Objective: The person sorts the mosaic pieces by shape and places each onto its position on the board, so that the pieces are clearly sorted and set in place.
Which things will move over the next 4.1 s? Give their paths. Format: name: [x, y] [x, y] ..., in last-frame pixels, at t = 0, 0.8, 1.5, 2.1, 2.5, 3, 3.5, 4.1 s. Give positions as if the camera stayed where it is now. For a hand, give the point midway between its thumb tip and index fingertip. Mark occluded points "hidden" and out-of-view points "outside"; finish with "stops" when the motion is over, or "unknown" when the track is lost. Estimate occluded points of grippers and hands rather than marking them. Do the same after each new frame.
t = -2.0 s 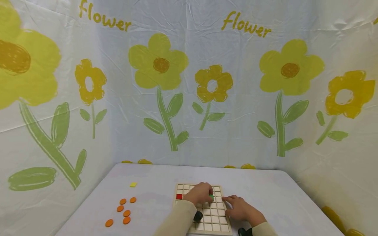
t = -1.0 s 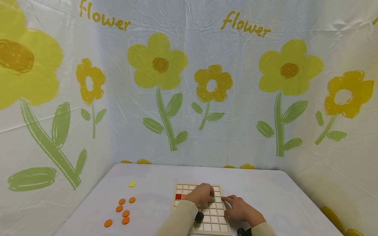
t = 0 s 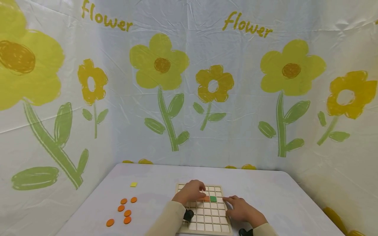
left hand: [206, 195] [188, 188] [171, 184] [157, 182] [150, 183] [143, 181] [138, 183] [135, 185]

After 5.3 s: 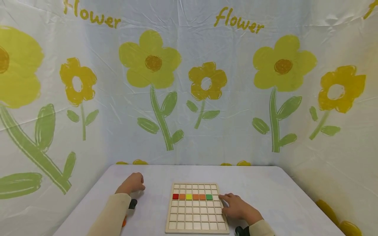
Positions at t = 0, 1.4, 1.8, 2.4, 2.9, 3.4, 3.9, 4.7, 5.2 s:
yellow square tile: hidden [162, 186] [170, 187] [179, 189] [187, 190] [193, 192] [202, 193] [212, 195] [215, 195]
left hand: [142, 188] [163, 189] [170, 191] [181, 192] [189, 193] [196, 195] [204, 196] [214, 198] [216, 199]

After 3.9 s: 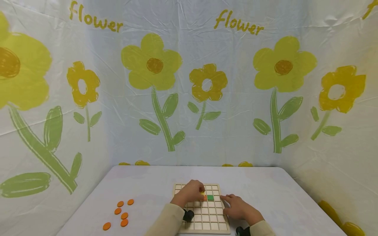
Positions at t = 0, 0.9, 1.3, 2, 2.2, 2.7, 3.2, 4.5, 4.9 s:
yellow square tile: [203, 193] [213, 195] [216, 196] hidden hidden hidden [218, 197] stops
left hand: [205, 196] [215, 198] [217, 199] [220, 200] [220, 200] [221, 200] [218, 198] [190, 193] [181, 193]

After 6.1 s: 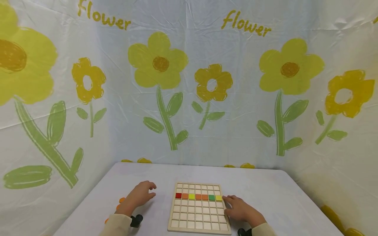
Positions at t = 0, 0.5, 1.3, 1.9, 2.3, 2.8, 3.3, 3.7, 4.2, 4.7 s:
orange round piece: [133, 198] [133, 198] [133, 198] [133, 198] [132, 198] [136, 194] [145, 194] [153, 195] [162, 195] [170, 197]
left hand: [155, 194] [143, 195] [134, 201] [133, 202] [132, 202] [137, 198] [146, 197] [155, 198] [164, 198] [172, 200]

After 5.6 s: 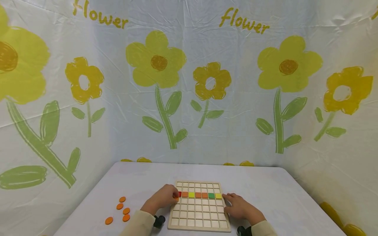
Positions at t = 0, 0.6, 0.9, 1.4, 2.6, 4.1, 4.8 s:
left hand: [178, 201] [180, 202] [180, 202] [180, 202] [159, 204] [129, 213] [129, 214]

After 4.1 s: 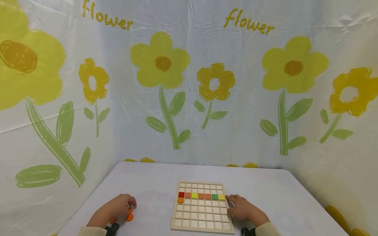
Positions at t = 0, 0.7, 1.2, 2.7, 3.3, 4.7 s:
orange round piece: [131, 210] [132, 209] [134, 205] [165, 199] [174, 199] [188, 200]
left hand: [132, 212] [132, 213] [135, 208] [167, 202] [176, 202] [189, 202]

